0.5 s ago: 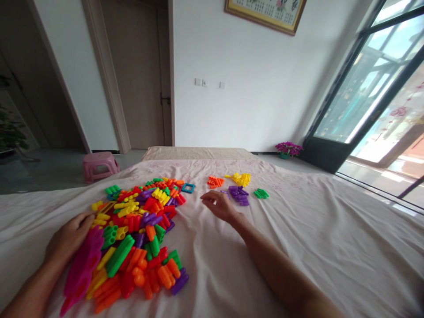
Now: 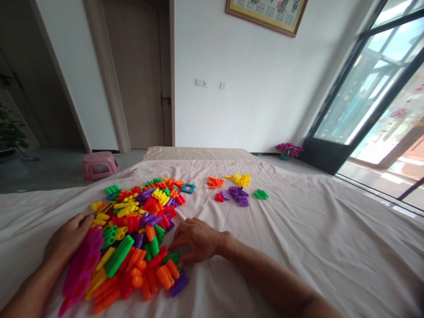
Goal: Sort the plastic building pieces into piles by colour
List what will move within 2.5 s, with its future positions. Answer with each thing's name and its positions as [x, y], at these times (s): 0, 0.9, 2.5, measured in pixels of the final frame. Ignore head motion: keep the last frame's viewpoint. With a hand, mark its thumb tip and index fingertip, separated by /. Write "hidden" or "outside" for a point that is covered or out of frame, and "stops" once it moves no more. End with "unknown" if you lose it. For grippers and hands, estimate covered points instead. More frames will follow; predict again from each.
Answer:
small green tube block: [172, 258] [183, 222] [259, 192]
right hand: [179, 269]/[171, 251] [187, 223]/[186, 218] [262, 191]/[261, 185]

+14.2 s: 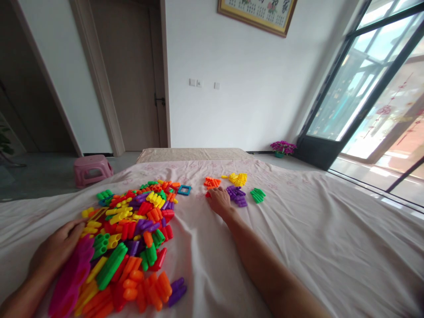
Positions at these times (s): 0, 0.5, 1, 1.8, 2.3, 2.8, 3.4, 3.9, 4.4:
blue square frame tile: [184, 190] [184, 190] [184, 190] [184, 190] [181, 189] [171, 189] [171, 193] [167, 190] [160, 192]
yellow frame tile: hidden hidden hidden hidden hidden [98, 214] [97, 213] [96, 213] [98, 203]
red tube block: [209, 194] [208, 203] [212, 205] stops
small red tube block: hidden [168, 214] [168, 212] [203, 202] stops
right hand: [209, 196]/[210, 197] [211, 205]/[209, 204] [172, 217]/[165, 208] [208, 200]/[204, 197] [184, 195]/[183, 193] [177, 192]/[174, 189] [172, 201]/[173, 200] [170, 200]/[170, 200] [165, 201]/[165, 201]

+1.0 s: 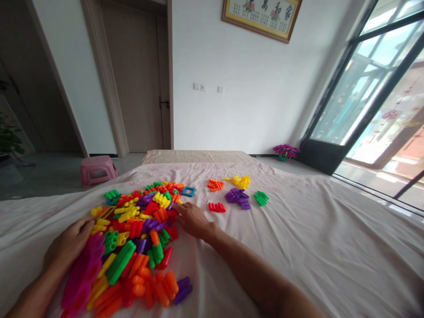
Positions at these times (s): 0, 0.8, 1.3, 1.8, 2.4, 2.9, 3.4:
blue square frame tile: [189, 192] [189, 192] [186, 190] [177, 190] [176, 193] [173, 191] [167, 192]
yellow frame tile: hidden hidden hidden [106, 213] [106, 211] [105, 212] [108, 202]
small red tube block: [174, 213] [207, 203] stops
left hand: [92, 219]/[93, 221] [92, 220]/[94, 221] [92, 219]/[95, 220] [93, 219]/[96, 219] [100, 213]/[99, 218] [116, 212]/[115, 217] [117, 205]/[115, 206]
right hand: [177, 217]/[171, 209] [212, 202]/[208, 199] [189, 197]/[187, 195] [182, 193]/[179, 190] [177, 202]/[178, 201] [175, 201]/[176, 200] [171, 202]/[171, 201]

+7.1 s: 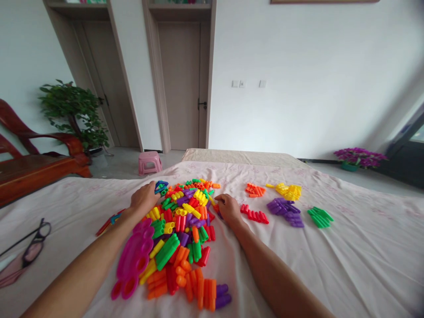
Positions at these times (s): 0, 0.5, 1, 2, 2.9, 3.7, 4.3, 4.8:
magenta plastic palette: [134, 257] [134, 257] [134, 257] [98, 272] [97, 256] [97, 256] [100, 264] [141, 223]
blue triangle frame tile: [161, 186] [128, 197] [123, 215] stops
long yellow tube block: [148, 271] [148, 271] [148, 271] [148, 271] [148, 271] [148, 271] [118, 295] [129, 284]
left hand: [160, 193]/[157, 189] [130, 202]/[127, 203] [127, 213]/[124, 210] [156, 248]/[158, 247] [192, 207]/[191, 201] [157, 241]/[163, 228] [127, 304]/[125, 254] [166, 258]/[165, 220]

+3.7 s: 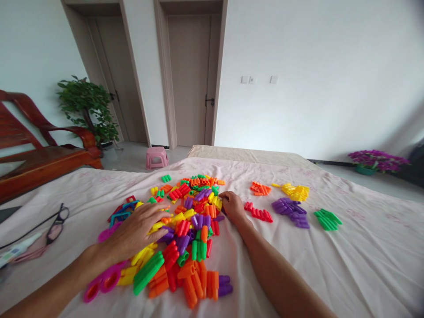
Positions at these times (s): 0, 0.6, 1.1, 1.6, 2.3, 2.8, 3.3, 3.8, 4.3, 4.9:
magenta plastic palette: [109, 265] [112, 247] [149, 213] [151, 218] [151, 218] [151, 218] [151, 218] [145, 217] [144, 234] [142, 233]
long green tube block: [148, 272] [148, 272] [175, 238] [170, 238] [160, 232] stops
purple tube block: [225, 284] [225, 284] [225, 284] [225, 284] [225, 284] [226, 263] hidden hidden hidden hidden
orange tube block: [212, 284] [212, 284] [212, 284] [214, 297] [223, 298] [221, 291] [210, 240] stops
long yellow tube block: [128, 276] [128, 277] [138, 266] [150, 254] stops
left hand: [163, 231]/[169, 219] [135, 285]/[134, 240] [171, 247]/[171, 212] [193, 286]/[212, 265] [204, 228]/[205, 222] [229, 295]/[229, 278] [216, 242]/[218, 231] [184, 204]/[189, 202] [166, 198]/[169, 198] [159, 196]/[162, 195]

